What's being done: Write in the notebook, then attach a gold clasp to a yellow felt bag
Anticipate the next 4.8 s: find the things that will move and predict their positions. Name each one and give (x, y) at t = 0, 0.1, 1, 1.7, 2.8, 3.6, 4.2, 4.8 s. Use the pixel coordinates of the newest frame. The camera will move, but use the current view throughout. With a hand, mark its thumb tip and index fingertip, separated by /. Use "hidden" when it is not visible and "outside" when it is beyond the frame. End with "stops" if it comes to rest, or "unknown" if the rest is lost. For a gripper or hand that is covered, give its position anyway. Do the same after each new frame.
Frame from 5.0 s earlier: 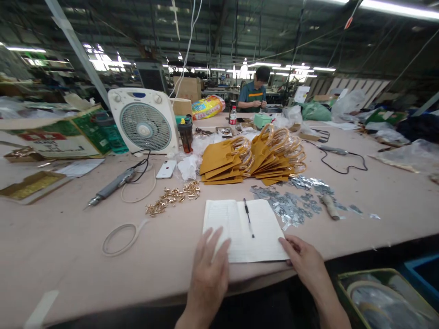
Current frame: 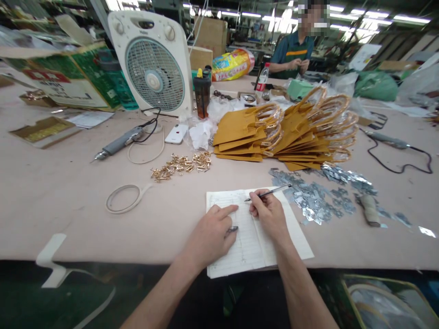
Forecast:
right hand: (251, 193)/(252, 199) (252, 193)/(253, 199) (248, 194)/(248, 199) (249, 195)/(250, 200) (260, 190)/(257, 189) (252, 194)/(250, 199) (243, 196)/(244, 201) (245, 194)/(247, 201)

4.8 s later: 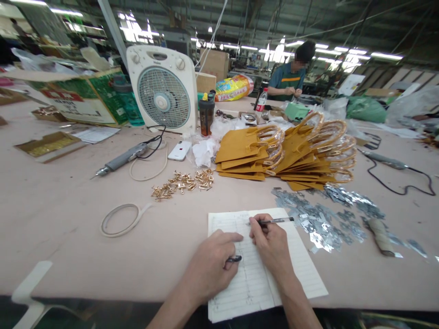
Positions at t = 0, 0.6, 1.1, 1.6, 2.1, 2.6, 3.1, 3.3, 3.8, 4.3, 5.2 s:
lined notebook with blue and white cover: (263, 260) (263, 260) (263, 260) (263, 260) (263, 260) (263, 261) (260, 231) (259, 235) stops
black pen: (271, 221) (268, 220) (269, 220) (271, 220) (272, 220) (283, 224) (307, 246) (292, 259) (294, 264) (300, 272) (289, 271)
black pen cap: (234, 259) (234, 259) (234, 259) (233, 259) (233, 259) (240, 296) (243, 258) (239, 263) (231, 271) (222, 262) (209, 198)
left hand: (230, 261)/(228, 269) (229, 261)/(228, 268) (230, 261)/(228, 269) (229, 260)/(229, 268) (230, 261)/(228, 268) outside/(233, 309) (249, 283)/(239, 275) (247, 278)/(237, 276) (231, 267)/(227, 279) (215, 262)/(217, 274) (215, 207)/(208, 212)
right hand: (251, 218)/(252, 225) (250, 218)/(251, 227) (250, 218)/(252, 226) (252, 217)/(253, 225) (252, 217)/(252, 224) (265, 218)/(264, 220) (278, 239)/(277, 245) (267, 253)/(266, 260) (271, 257)/(266, 264) (275, 259)/(270, 261) (265, 259)/(261, 257)

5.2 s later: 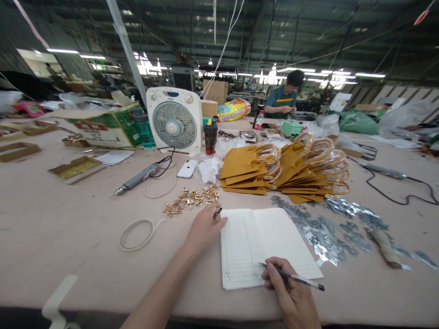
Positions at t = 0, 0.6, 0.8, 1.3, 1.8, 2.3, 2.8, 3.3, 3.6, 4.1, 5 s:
black pen: (292, 276) (254, 213) (248, 211) (247, 212) (248, 212) (247, 211) (248, 211) (295, 214) (295, 214) (299, 215) (299, 215)
right hand: (270, 265)/(267, 266) (239, 212)/(240, 217) (234, 210)/(235, 215) (233, 210)/(234, 215) (234, 210)/(235, 213) (234, 210)/(235, 213) (236, 209)/(236, 212) (287, 204)/(285, 207) (287, 204)/(285, 207) (294, 205)/(288, 208) (294, 205)/(288, 208)

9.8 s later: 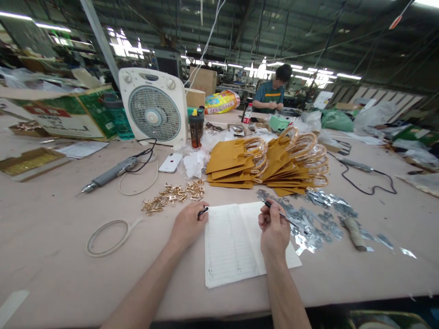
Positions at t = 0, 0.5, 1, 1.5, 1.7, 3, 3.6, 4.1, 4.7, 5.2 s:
black pen: (281, 215) (276, 218) (249, 204) (246, 203) (245, 203) (255, 208) (262, 218) (261, 218) (259, 216) (256, 217)
right hand: (275, 204)/(268, 201) (265, 208)/(260, 209) (238, 201)/(238, 207) (233, 201)/(233, 207) (232, 202)/(233, 208) (245, 207)/(244, 214) (245, 213)/(246, 218) (244, 215)/(245, 219) (241, 213)/(243, 220) (239, 214)/(241, 218)

